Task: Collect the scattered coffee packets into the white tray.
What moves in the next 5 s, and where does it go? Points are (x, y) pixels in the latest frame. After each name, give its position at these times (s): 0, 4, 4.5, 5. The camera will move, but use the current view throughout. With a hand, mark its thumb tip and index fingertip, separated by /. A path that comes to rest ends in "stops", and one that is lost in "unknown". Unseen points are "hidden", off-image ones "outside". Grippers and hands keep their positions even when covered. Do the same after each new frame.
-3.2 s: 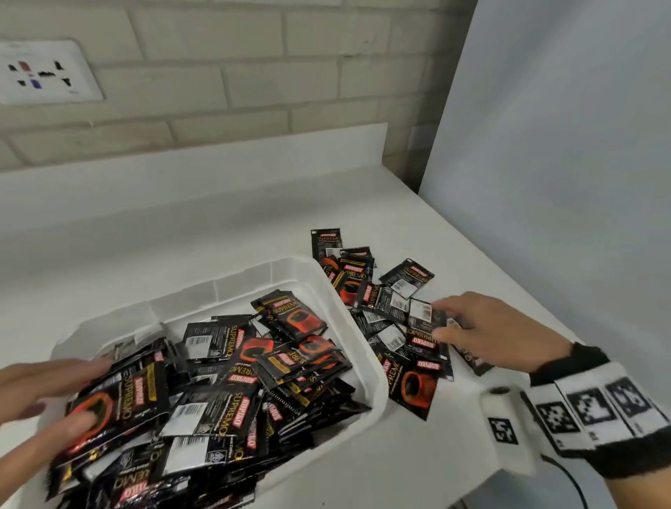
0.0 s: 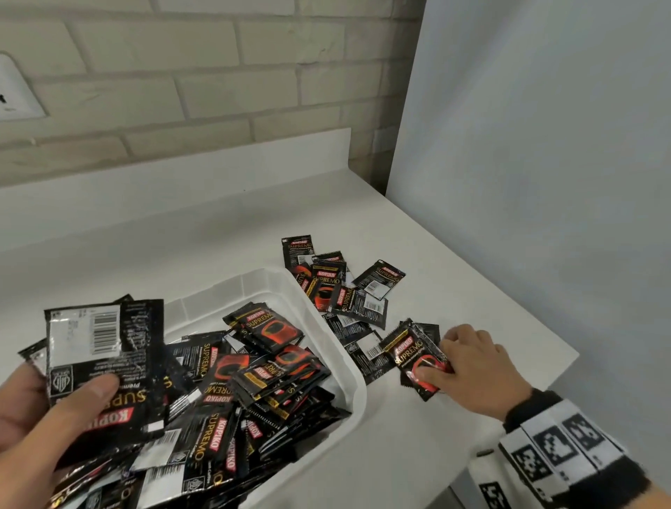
bunch of black coffee packets with barcode: (379, 279) (392, 283) (351, 321) (342, 258)

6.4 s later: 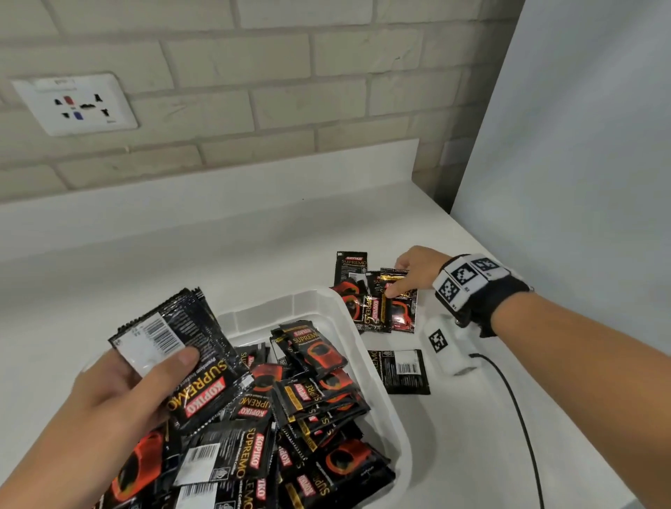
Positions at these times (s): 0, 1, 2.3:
bunch of black coffee packets with barcode: (183, 357) (225, 357) (160, 396)
fan of black and red coffee packets: (380, 302) (344, 289) hidden
left hand: (181, 401)/(210, 346) (244, 394)/(255, 318) (144, 458)/(188, 368)
right hand: (382, 291)/(395, 278) (363, 278)/(373, 236) (377, 318)/(375, 294)

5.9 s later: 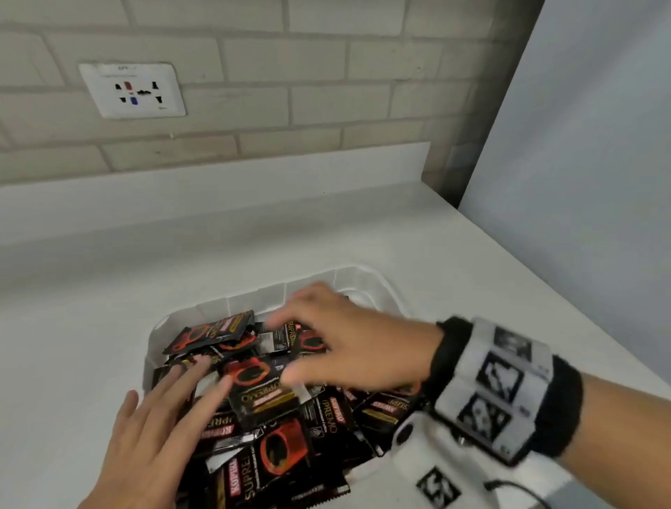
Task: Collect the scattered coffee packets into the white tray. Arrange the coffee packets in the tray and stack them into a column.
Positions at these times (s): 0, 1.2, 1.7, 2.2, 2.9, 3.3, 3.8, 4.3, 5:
handful of Kopiko coffee packets: hidden hidden (365, 370) (366, 375) (363, 325) (379, 316) (469, 360) (468, 452) (463, 454)
left hand: (233, 445)/(255, 361) (279, 484)/(322, 436) unknown
right hand: (276, 371)/(258, 316) (313, 366)/(315, 352) (359, 385)/(341, 361) (385, 398)/(349, 387) (371, 340)/(336, 308) (380, 333)/(351, 303) (476, 376)/(439, 361) (471, 449)/(426, 446) (468, 442)/(419, 437)

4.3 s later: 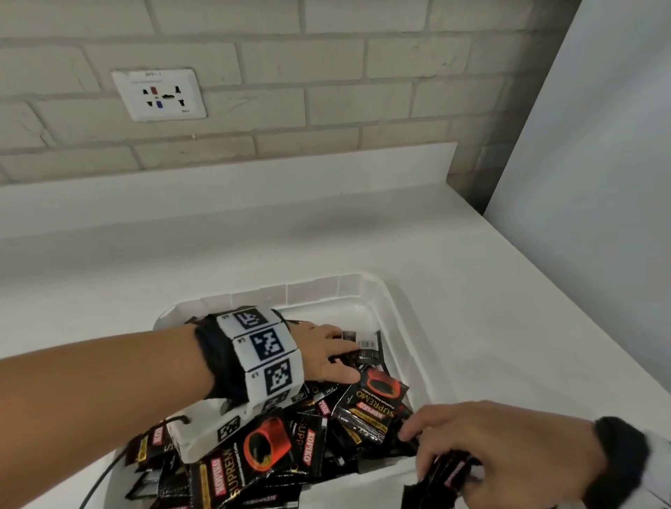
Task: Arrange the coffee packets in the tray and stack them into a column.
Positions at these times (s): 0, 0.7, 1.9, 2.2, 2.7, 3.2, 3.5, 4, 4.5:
handful of Kopiko coffee packets: (438, 481) (434, 481) (435, 470) (433, 465) (452, 422) (457, 355) (478, 371) (474, 348) (452, 294)
left hand: (359, 378)/(360, 344) (337, 461)/(359, 401) (317, 353)/(318, 347) (321, 385)/(303, 370) (329, 332)/(341, 310) (352, 373)/(347, 345) (386, 404)/(375, 406) (380, 384)/(376, 361) (378, 288)/(392, 255)
right hand: (441, 478)/(396, 467) (441, 469)/(390, 456) (442, 461)/(394, 451) (439, 459)/(403, 470) (468, 445)/(412, 408) (448, 362)/(428, 344) (473, 379)/(449, 357) (470, 357)/(446, 333) (445, 297)/(423, 272)

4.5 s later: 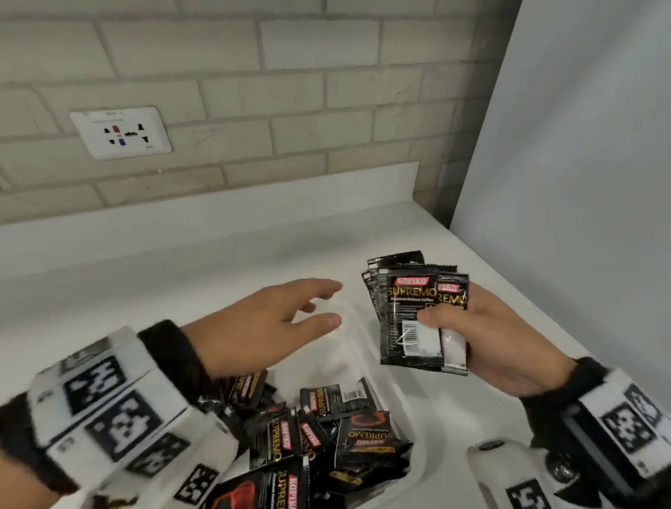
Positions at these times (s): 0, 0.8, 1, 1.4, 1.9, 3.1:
handful of Kopiko coffee packets: (419, 313) (237, 336) (264, 345) (274, 369) (217, 371) (153, 396)
left hand: (347, 315)/(359, 280) (262, 348)/(284, 334) (293, 373)/(301, 348) (324, 392)/(314, 359) (257, 408)/(273, 363) (179, 451)/(206, 368)
right hand: (413, 316)/(391, 293) (296, 342)/(270, 322) (300, 317)/(308, 285) (284, 355)/(283, 325) (305, 297)/(314, 289) (296, 308)/(311, 290)

